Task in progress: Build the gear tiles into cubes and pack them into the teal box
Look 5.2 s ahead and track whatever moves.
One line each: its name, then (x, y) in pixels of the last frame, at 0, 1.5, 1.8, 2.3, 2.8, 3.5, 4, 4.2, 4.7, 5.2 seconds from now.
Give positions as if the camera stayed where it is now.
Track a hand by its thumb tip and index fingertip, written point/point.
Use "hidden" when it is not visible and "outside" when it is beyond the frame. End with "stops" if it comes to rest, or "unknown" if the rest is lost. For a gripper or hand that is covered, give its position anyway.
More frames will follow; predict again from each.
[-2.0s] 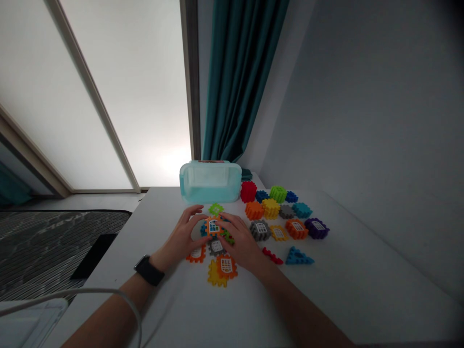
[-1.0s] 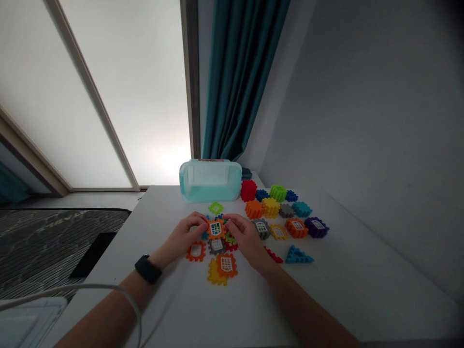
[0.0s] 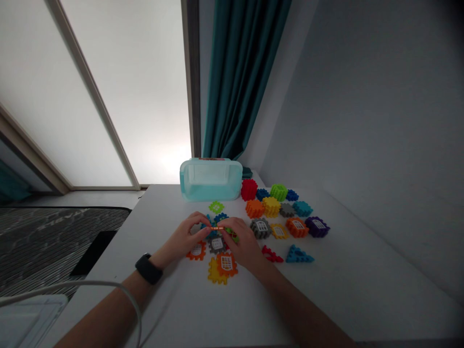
orange gear tile with white window: (217, 229) (214, 222) (215, 223) (227, 224) (270, 237) (301, 222) (301, 220) (300, 222) stops
left hand: (211, 229)/(211, 230) (208, 232)/(208, 215) (211, 233)/(209, 216) (223, 236)/(218, 218) (267, 250)/(262, 231) (301, 230)/(293, 218) stops
right hand: (223, 231)/(217, 230) (224, 232)/(219, 215) (222, 233)/(218, 215) (234, 234)/(230, 220) (279, 250)/(278, 243) (313, 230)/(308, 224) (315, 229)/(311, 225) (313, 230)/(308, 226) stops

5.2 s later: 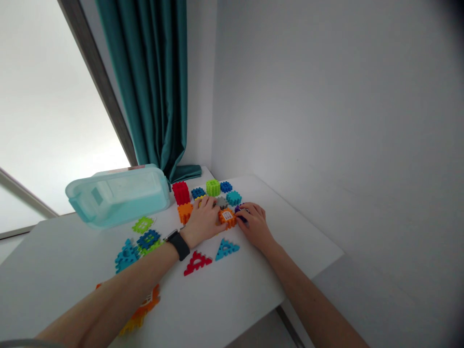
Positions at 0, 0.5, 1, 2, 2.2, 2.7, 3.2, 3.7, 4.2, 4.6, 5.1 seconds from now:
light blue triangular gear tile: (128, 251) (128, 251) (128, 251) (128, 251) (128, 251) (128, 251) (128, 255) (124, 256) (122, 257) (122, 266) (129, 248)
left hand: (227, 223)/(220, 215) (228, 223)/(220, 215) (225, 224)/(219, 214) (150, 234)/(152, 229) (128, 243)/(132, 239) (114, 262)/(122, 249) (118, 265)/(126, 249) (107, 259)/(114, 255) (103, 256)/(108, 243) (105, 264)/(113, 250) (106, 264)/(107, 256)
right hand: (239, 218)/(234, 217) (239, 219)/(235, 217) (241, 219)/(233, 214) (182, 236)/(172, 234) (162, 245)/(152, 242) (131, 267)/(124, 256) (134, 268)/(118, 261) (136, 269)/(117, 264) (128, 263)/(119, 255) (120, 266)/(121, 260) (124, 254)/(136, 248)

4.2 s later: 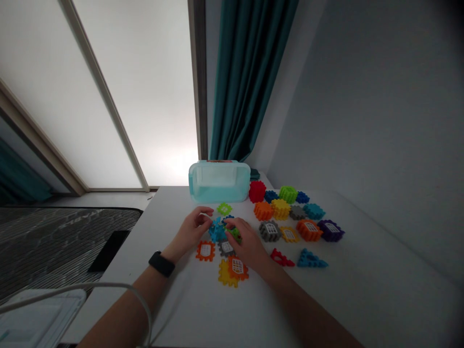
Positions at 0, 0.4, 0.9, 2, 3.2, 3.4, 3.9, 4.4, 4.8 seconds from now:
light blue triangular gear tile: (217, 227) (219, 234) (222, 222) (224, 222) (220, 220) (220, 220) (220, 222) (220, 224) (225, 222)
left hand: (213, 221)/(213, 214) (219, 227)/(220, 220) (214, 228)/(214, 223) (217, 229)/(216, 226) (215, 227)/(213, 225) (215, 226)/(214, 223) (211, 216)/(209, 229) (212, 217)/(208, 228) (216, 228)/(213, 230)
right hand: (229, 233)/(223, 225) (224, 233)/(223, 229) (229, 225)/(233, 224) (233, 226)/(231, 223) (229, 224)/(226, 222) (229, 225)/(225, 223) (229, 219)/(226, 225) (229, 220)/(226, 223) (235, 227)/(230, 223)

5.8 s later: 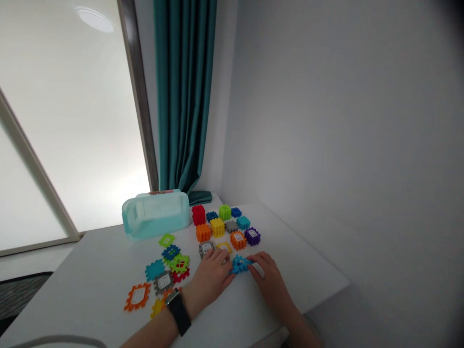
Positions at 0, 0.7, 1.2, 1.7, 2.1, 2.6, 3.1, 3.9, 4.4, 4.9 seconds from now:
left hand: (232, 276)/(231, 273) (232, 274)/(232, 273) (230, 274)/(230, 274) (229, 275)/(229, 275) (230, 276)/(229, 276) (231, 276)/(229, 276) (231, 277)/(228, 277) (229, 275)/(227, 275) (185, 265)/(185, 270) (133, 283)/(139, 276)
right hand: (251, 264)/(247, 261) (248, 268)/(245, 270) (248, 269)/(244, 270) (249, 271)/(241, 269) (251, 273)/(245, 270) (250, 272)/(246, 271) (251, 272)/(246, 270) (250, 268)/(245, 262) (217, 263)/(213, 261) (163, 276)/(155, 275)

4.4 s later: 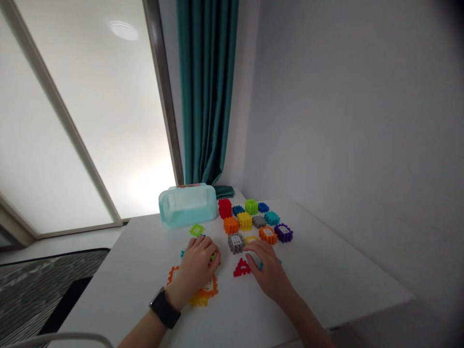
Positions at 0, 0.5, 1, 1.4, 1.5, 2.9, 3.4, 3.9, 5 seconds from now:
orange gear tile with white window: (174, 276) (174, 276) (176, 274) (177, 272) (177, 271) (191, 251) (188, 244) stops
left hand: (218, 254)/(217, 258) (173, 264)/(177, 260) (167, 287)/(175, 268) (171, 284)/(174, 271) (169, 282)/(172, 270) (191, 262)/(190, 243) (186, 254)/(183, 237) (186, 256)/(183, 239) (183, 255)/(181, 240)
right hand: (249, 256)/(245, 254) (198, 262)/(190, 260) (191, 266)/(184, 269) (190, 269)/(183, 270) (191, 269)/(182, 267) (192, 248)/(195, 253) (199, 252)/(194, 236) (198, 252)/(190, 244) (202, 251)/(195, 237)

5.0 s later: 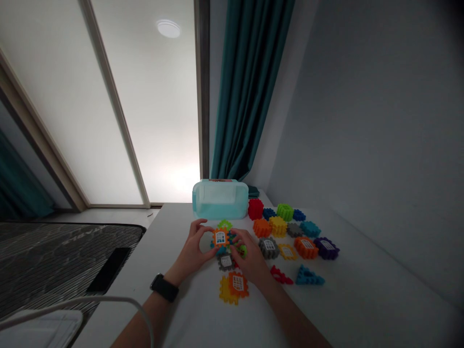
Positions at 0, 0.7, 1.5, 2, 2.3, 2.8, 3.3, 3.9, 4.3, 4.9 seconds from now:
orange gear tile with white window: (220, 238) (223, 246) (224, 243) (221, 244) (220, 243) (224, 241) (226, 244) (224, 238) (225, 239) (243, 238)
left hand: (215, 247)/(215, 233) (217, 239)/(217, 247) (214, 235)/(215, 241) (215, 238)/(213, 244) (214, 237)/(213, 242) (217, 240)/(217, 243) (223, 252)/(224, 244) (220, 248)/(221, 234) (221, 250)/(219, 231) (237, 247)/(234, 230)
right hand: (235, 248)/(229, 232) (231, 245)/(228, 246) (232, 244)/(228, 237) (234, 239)/(229, 237) (228, 244)/(223, 245) (233, 244)/(228, 245) (236, 243)/(229, 243) (231, 247)/(230, 231) (232, 248)/(232, 232) (251, 249)/(249, 232)

